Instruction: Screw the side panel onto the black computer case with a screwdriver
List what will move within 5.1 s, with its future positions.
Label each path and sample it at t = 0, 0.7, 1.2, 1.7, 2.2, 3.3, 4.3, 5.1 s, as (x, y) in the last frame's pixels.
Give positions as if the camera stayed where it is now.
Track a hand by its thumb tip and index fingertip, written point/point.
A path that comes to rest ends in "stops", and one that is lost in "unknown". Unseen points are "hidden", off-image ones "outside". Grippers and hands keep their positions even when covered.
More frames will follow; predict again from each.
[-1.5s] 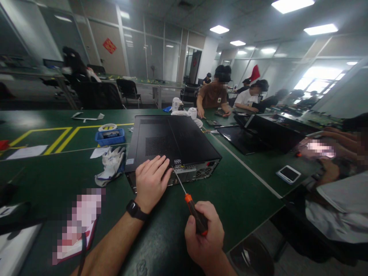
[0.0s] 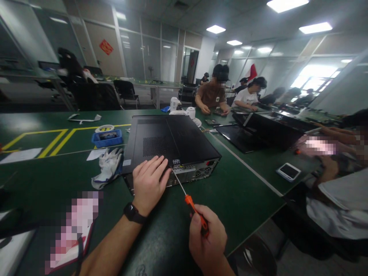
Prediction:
left hand: (168, 171)/(170, 161) (168, 171)/(169, 161) (168, 170)/(169, 161) (168, 170)/(169, 161) (169, 171)/(169, 161) (169, 170)/(170, 161) (168, 171)/(170, 161) (167, 176)/(168, 169)

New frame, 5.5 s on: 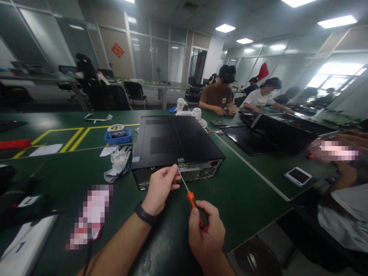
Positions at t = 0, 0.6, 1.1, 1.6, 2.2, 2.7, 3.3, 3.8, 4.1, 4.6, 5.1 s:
orange and black screwdriver: (191, 197) (191, 198) (191, 198) (187, 200) stops
left hand: (179, 165)/(180, 169) (179, 164)/(179, 168) (182, 171)/(186, 175) (188, 187)/(192, 194) (185, 186)/(186, 196) (183, 187)/(186, 194) (186, 200)/(186, 196) (185, 202)/(187, 204) (184, 200)/(186, 206) (185, 209)/(188, 204) (185, 209)/(190, 209)
right hand: (196, 211)/(197, 204) (195, 212)/(198, 203) (197, 212)/(197, 203) (202, 211)/(201, 198) (196, 135)/(197, 140) (188, 139)/(190, 146) stops

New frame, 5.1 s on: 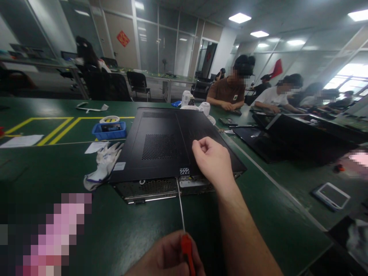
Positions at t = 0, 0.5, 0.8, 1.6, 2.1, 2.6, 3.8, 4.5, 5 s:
left hand: (187, 270)/(195, 262) outside/(204, 261) outside/(194, 261) (192, 275)/(202, 269) outside/(200, 271) outside outside outside outside

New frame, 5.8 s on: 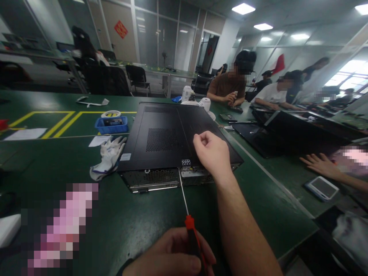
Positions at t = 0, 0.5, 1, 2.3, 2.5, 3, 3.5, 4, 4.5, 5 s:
left hand: (201, 266)/(210, 260) (202, 264)/(210, 256) (203, 269)/(209, 258) (201, 260)/(202, 256) (203, 262)/(199, 256) (201, 262)/(197, 257) (204, 271)/(200, 255) (201, 266)/(208, 260) stops

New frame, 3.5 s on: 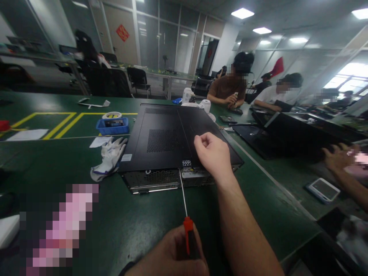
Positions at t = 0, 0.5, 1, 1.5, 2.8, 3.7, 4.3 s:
left hand: (206, 273)/(201, 256) (203, 268)/(209, 262) (203, 269)/(211, 264) (204, 272)/(212, 262) outside/(206, 264) (205, 266)/(214, 258) (206, 270)/(210, 261)

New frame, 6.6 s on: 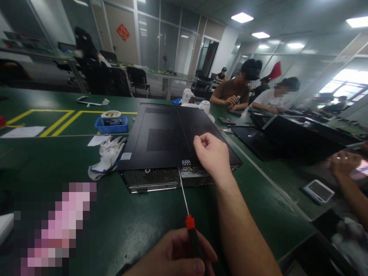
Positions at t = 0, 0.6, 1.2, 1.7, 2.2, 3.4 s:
left hand: (204, 267)/(211, 260) (204, 264)/(207, 256) (210, 263)/(198, 257) (206, 270)/(212, 256) (204, 263)/(194, 254) (203, 270)/(209, 260)

